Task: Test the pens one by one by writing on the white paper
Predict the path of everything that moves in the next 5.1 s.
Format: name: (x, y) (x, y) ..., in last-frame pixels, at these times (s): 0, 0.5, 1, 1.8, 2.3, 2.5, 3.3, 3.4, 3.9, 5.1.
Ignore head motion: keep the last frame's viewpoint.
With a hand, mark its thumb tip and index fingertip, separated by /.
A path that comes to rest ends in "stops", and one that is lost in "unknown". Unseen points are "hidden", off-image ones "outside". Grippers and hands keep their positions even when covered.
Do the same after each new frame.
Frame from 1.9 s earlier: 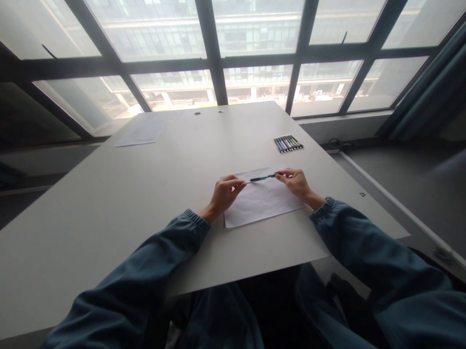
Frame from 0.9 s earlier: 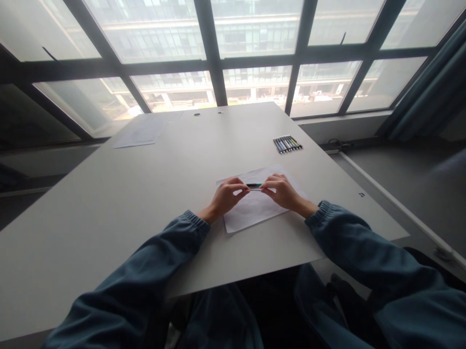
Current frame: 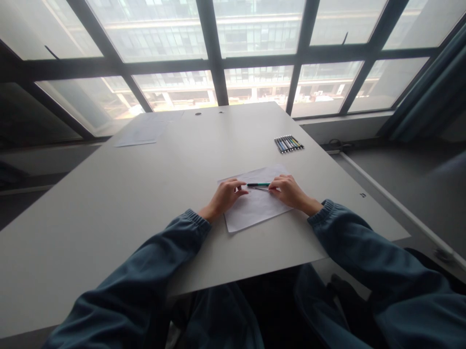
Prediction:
left hand: (250, 191)/(248, 188) (239, 183)/(243, 181) (236, 187)/(245, 180) (244, 184)/(244, 184) (247, 192)/(247, 192) (246, 192)/(247, 193) (247, 189)/(247, 191) (247, 190)/(247, 191) (247, 192)/(248, 194) (241, 185)/(242, 185)
right hand: (270, 189)/(269, 192) (270, 183)/(272, 189) (271, 182)/(273, 188) (273, 181)/(271, 183) (270, 190)/(270, 193) (271, 190)/(270, 193) (268, 189)/(269, 192) (268, 189)/(269, 192) (266, 191)/(265, 193) (270, 183)/(269, 187)

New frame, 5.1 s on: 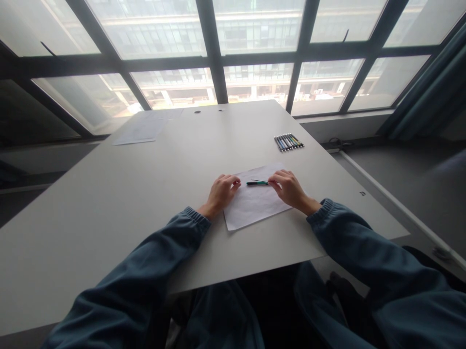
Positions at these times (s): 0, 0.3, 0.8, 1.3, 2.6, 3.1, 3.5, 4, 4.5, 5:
green pen with black grip: (260, 183) (260, 183) (260, 183) (260, 183) (271, 175) (276, 170) (276, 170) (273, 174) (264, 179) (263, 179)
thin pen refill: (261, 181) (258, 181) (258, 186) (257, 186) (245, 171) (245, 172) (245, 171) (248, 177) hidden hidden
left hand: (241, 184)/(242, 184) (246, 183)/(247, 182) (249, 186)/(250, 184) (250, 188)/(253, 185) (236, 175)/(237, 176) (236, 176)/(237, 177) (236, 176)/(237, 177) (239, 178)/(240, 179) (245, 182)/(246, 182) (246, 183)/(244, 179)
right hand: (270, 182)/(269, 186) (269, 183)/(268, 187) (267, 185)/(267, 189) (265, 187)/(265, 191) (276, 176)/(276, 176) (283, 172)/(282, 172) (283, 172)/(282, 172) (279, 174)/(278, 175) (272, 180)/(271, 180) (272, 180)/(271, 181)

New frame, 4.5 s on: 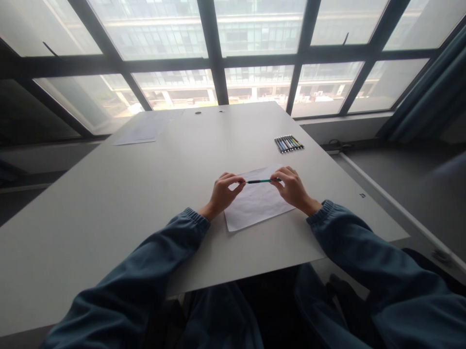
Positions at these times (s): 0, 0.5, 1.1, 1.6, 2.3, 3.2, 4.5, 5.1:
left hand: (245, 183)/(246, 183) (246, 184)/(244, 180) (247, 184)/(244, 183) (248, 185)/(244, 182) (239, 177)/(237, 191) (246, 183)/(243, 181) (242, 180)/(239, 195) (248, 186)/(246, 182)

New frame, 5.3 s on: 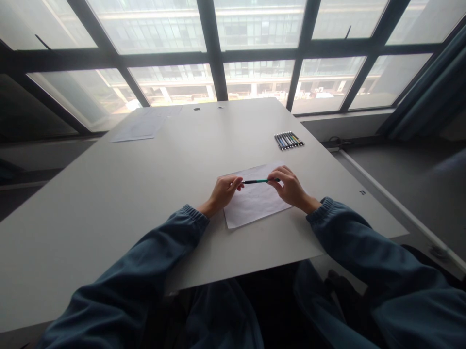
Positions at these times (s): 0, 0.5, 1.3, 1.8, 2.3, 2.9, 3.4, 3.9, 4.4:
green pen with black grip: (261, 180) (262, 180) (292, 177) (292, 181) (281, 168) (284, 177) (282, 178) (285, 177) (269, 183)
left hand: (244, 178)/(243, 187) (246, 181)/(243, 187) (241, 176)/(245, 184) (241, 184)/(244, 176) (252, 198)/(250, 179) (252, 197)/(251, 178) (252, 197)/(251, 178) (251, 191)/(250, 173) (252, 188)/(250, 190)
right hand: (269, 181)/(268, 183) (268, 181)/(270, 181) (301, 153)/(300, 165) (287, 161)/(284, 160) (285, 161)/(278, 168) (267, 183)/(273, 188) (269, 184)/(274, 187) (271, 175)/(270, 178) (266, 185)/(262, 183)

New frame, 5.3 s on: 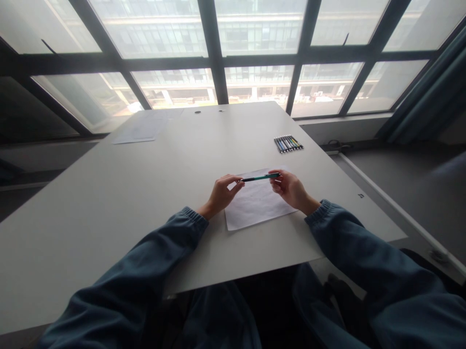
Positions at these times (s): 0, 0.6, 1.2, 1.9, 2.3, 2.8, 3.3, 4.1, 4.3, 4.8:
green pen with black grip: (261, 177) (252, 177) (248, 179) (273, 147) stops
left hand: (244, 183)/(245, 182) (235, 175)/(236, 172) (234, 173)/(234, 168) (229, 170)/(233, 171) (230, 173)/(234, 175) (228, 170)/(232, 171) (219, 177)/(218, 167) (224, 181)/(224, 173) (224, 185)/(224, 175) (225, 195)/(224, 177)
right hand: (278, 170)/(271, 174) (264, 186)/(265, 189) (264, 187)/(264, 191) (278, 151)/(278, 152) (277, 152)/(279, 150) (277, 149)/(279, 150) (284, 162)/(279, 157) (281, 168)/(278, 165) (283, 167)/(278, 165) (287, 173)/(279, 165)

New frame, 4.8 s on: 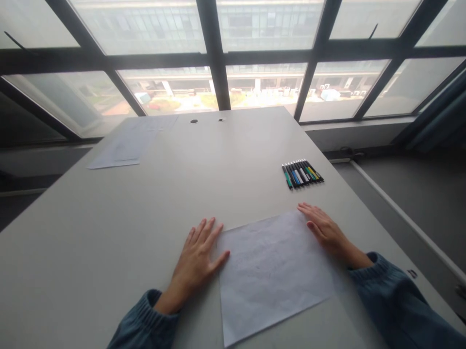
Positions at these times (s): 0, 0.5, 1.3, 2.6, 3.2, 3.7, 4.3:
bunch of assorted pens: (303, 174) (303, 174) (303, 174) (300, 171) (303, 172) (198, 208) (134, 260)
left hand: (226, 251)/(223, 224) (225, 253)/(222, 226) (224, 250)/(219, 223) (230, 246)/(231, 223) (230, 250)/(231, 226) (201, 236)/(195, 200) (149, 265)/(145, 249)
right hand: (307, 220)/(296, 206) (306, 216)/(296, 204) (305, 213)/(297, 202) (282, 169)/(306, 154) (295, 176)/(304, 167) (195, 228)/(195, 209) (125, 284)/(117, 268)

